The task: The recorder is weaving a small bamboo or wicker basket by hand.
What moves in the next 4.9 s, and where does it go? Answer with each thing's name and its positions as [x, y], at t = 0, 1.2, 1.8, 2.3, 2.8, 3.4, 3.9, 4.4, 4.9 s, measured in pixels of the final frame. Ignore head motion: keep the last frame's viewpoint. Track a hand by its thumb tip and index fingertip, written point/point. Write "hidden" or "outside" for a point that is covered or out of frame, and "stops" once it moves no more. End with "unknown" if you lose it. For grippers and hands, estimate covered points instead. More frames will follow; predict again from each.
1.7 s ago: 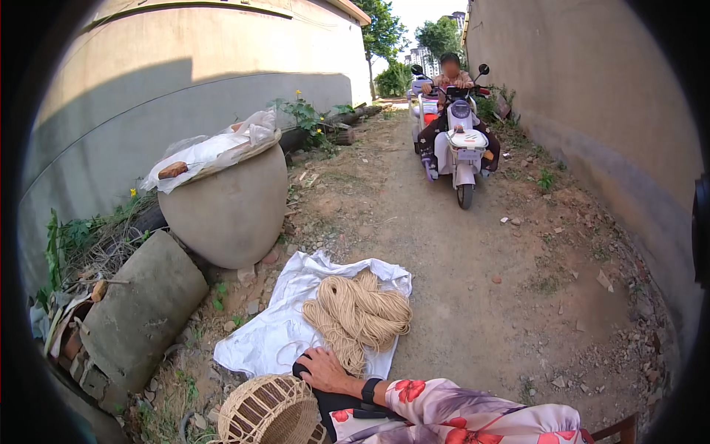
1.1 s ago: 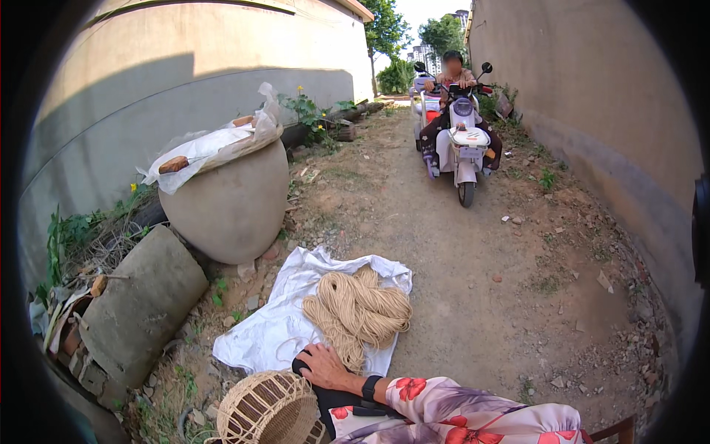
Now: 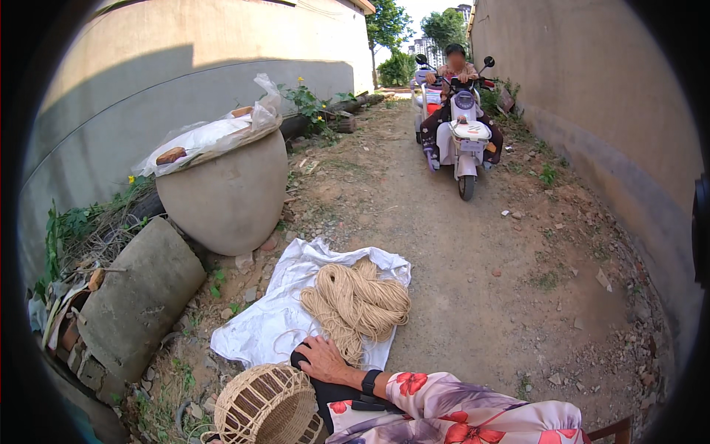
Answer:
small woven wicker basket: [266, 406] [257, 416] [251, 421] [260, 412] [263, 397] [263, 397] [263, 398] [264, 401] [267, 411]
left hand: [210, 443]/outside outside outside outside [207, 423]/[205, 415] [232, 439]/[231, 436] [236, 440]/[234, 435] outside outside
right hand: [303, 364]/[300, 350] [283, 404]/[272, 404] [269, 414]/[251, 414] [269, 430]/[258, 429] outside/[249, 438] outside/[247, 440] outside/[254, 438] outside/[251, 437] [269, 393]/[270, 389]

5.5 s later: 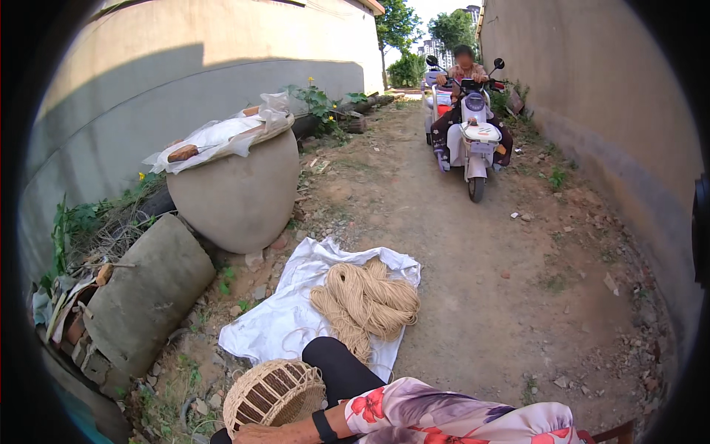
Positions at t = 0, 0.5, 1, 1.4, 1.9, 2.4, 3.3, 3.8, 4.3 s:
small woven wicker basket: [274, 400] [250, 408] [253, 412] [256, 406] [256, 409] [266, 410] [259, 416] stops
left hand: outside [258, 424]/[245, 416] [269, 436]/[258, 424] [262, 432]/[252, 418] [245, 430]/[243, 431] [266, 420]/[264, 421] [229, 394]/[224, 393] [254, 405]/[248, 383] [234, 437]/[240, 428]
right hand: outside [241, 406]/[240, 410] [253, 414]/[249, 421] [277, 373]/[269, 376] [285, 380]/[276, 381] [299, 378]/[295, 379] [269, 417]/[261, 402] [279, 409]/[273, 401] [288, 398]/[274, 398]

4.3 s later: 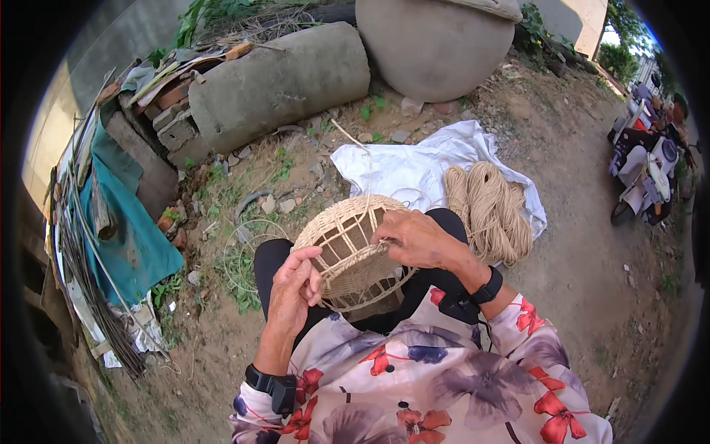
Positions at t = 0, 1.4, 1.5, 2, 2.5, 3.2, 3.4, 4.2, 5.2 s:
small woven wicker basket: [353, 253] [356, 253] [353, 253] [362, 253] [368, 255] [370, 251] [361, 253] stops
left hand: [305, 259]/[318, 252] [315, 236]/[309, 201] [327, 247]/[326, 216] [331, 252]/[333, 229] [345, 242]/[345, 227] [313, 239]/[318, 226] [340, 255]/[339, 240] [320, 259]/[325, 245] [322, 281]/[318, 282]
right hand: [395, 251]/[379, 241] [355, 267]/[353, 257] [354, 267]/[352, 257] [378, 226]/[384, 219] [401, 224]/[404, 225] [360, 245]/[351, 245] [383, 238]/[383, 239] [374, 241]/[376, 230] [408, 251]/[398, 228]

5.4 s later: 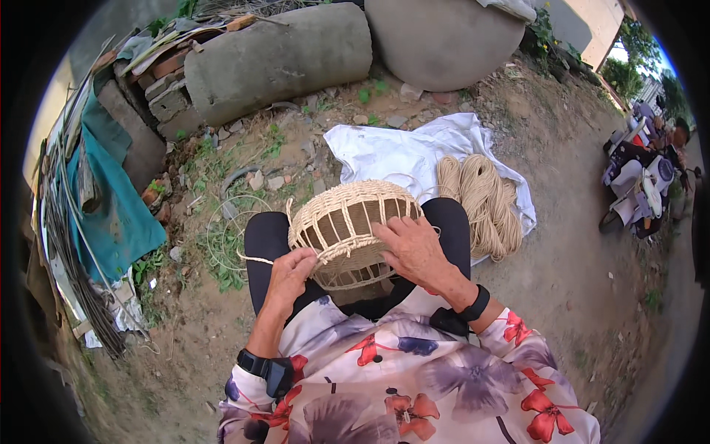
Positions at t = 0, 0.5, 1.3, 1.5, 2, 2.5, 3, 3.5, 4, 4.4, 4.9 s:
small woven wicker basket: [354, 234] [354, 231] [352, 234] [351, 233] [343, 234] [351, 232] [364, 228] [369, 225] [382, 220] [369, 215] [370, 218]
left hand: [313, 259]/[317, 261] [321, 239]/[319, 240] [313, 225]/[314, 207] [323, 227]/[330, 201] [292, 228]/[296, 202] [312, 229]/[306, 212] [330, 229]/[324, 198] [312, 231]/[308, 204] [306, 215]/[306, 197] [301, 216]/[301, 193] [306, 244]/[297, 230]
right hand: [389, 249]/[381, 231] [409, 234]/[402, 209] [363, 224]/[364, 221] [359, 214]/[369, 215] [358, 198]/[359, 181] [344, 229]/[345, 224] [347, 216]/[349, 209] [314, 237]/[317, 223] [315, 242]/[315, 231] [297, 227]/[304, 219] [284, 239]/[295, 233]

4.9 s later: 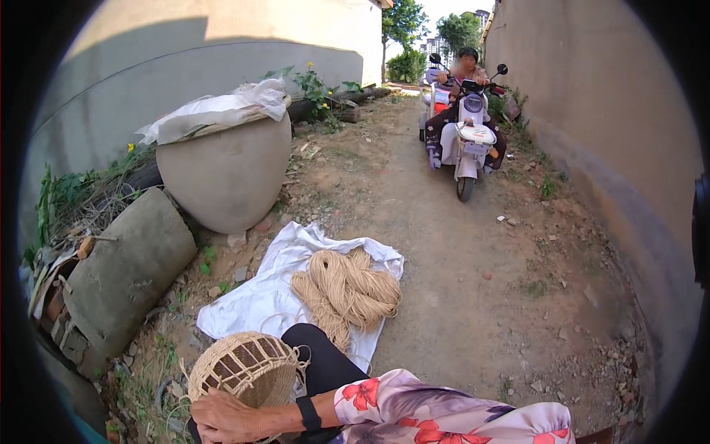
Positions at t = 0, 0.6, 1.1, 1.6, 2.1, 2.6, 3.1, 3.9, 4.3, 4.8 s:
small woven wicker basket: [246, 383] [245, 388] [247, 387] [248, 387] [248, 387] [246, 387] [247, 383] [232, 393] stops
left hand: [222, 425]/[213, 419] [193, 425]/[199, 421] [189, 428]/[182, 422] outside/[176, 440] [211, 417]/[199, 409] [209, 411]/[204, 403] [215, 418]/[216, 415] [230, 419]/[225, 413] [227, 420]/[226, 421] [229, 418]/[237, 420]
right hand: [207, 430]/[210, 423] [257, 352]/[252, 340] [283, 346]/[279, 341] [284, 345]/[279, 339] [229, 408]/[224, 398] [225, 412]/[218, 396] [231, 414]/[226, 403] [261, 390]/[242, 377] [262, 387]/[235, 374] [240, 413]/[229, 403]

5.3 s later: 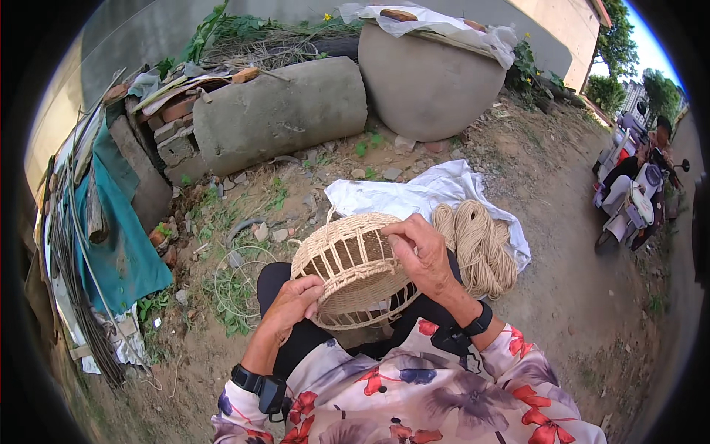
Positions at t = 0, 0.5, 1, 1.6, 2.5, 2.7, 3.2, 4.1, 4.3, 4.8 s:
left hand: [323, 287]/[328, 295] [316, 289]/[319, 296] [302, 289]/[307, 291] [305, 287]/[310, 291] [300, 283]/[300, 275] [300, 282]/[304, 279] [307, 285]/[309, 284] stops
right hand: [391, 247]/[384, 239] [424, 271]/[415, 258] [427, 251]/[418, 244] [426, 261]/[422, 250] [434, 267]/[432, 262] stops

